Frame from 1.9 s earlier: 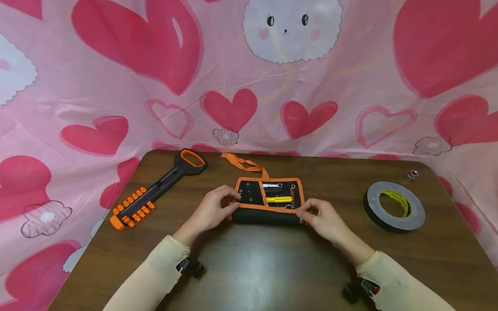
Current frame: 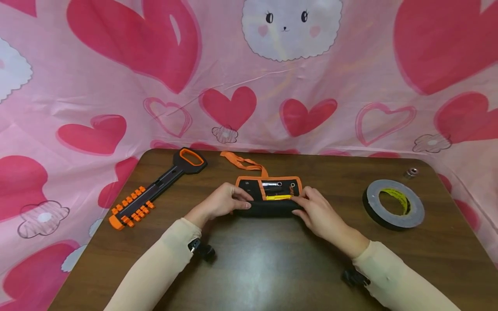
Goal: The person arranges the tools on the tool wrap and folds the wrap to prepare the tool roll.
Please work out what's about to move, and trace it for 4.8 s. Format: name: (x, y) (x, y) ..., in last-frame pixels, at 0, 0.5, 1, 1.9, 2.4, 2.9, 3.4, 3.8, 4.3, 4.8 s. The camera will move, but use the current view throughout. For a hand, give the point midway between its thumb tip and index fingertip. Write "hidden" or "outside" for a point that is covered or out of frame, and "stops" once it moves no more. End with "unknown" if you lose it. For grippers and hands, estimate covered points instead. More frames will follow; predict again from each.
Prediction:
black tool roll with orange trim: (268, 198) (270, 197) (269, 197) (271, 196) (270, 194) (269, 193) (269, 192) (270, 189) stops
left hand: (252, 206) (252, 202) (247, 203) (247, 201) (246, 195) (243, 191) (244, 187) (244, 182) (253, 187) (252, 187)
right hand: (293, 208) (293, 204) (293, 202) (295, 201) (294, 194) (293, 195) (294, 192) (294, 187) (292, 182) (291, 180)

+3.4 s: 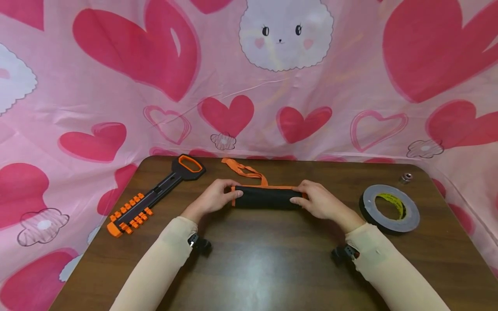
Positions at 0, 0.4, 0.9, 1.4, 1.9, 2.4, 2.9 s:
right hand: (292, 197) (291, 192) (290, 187) (288, 185) (287, 189) (288, 192) (288, 193)

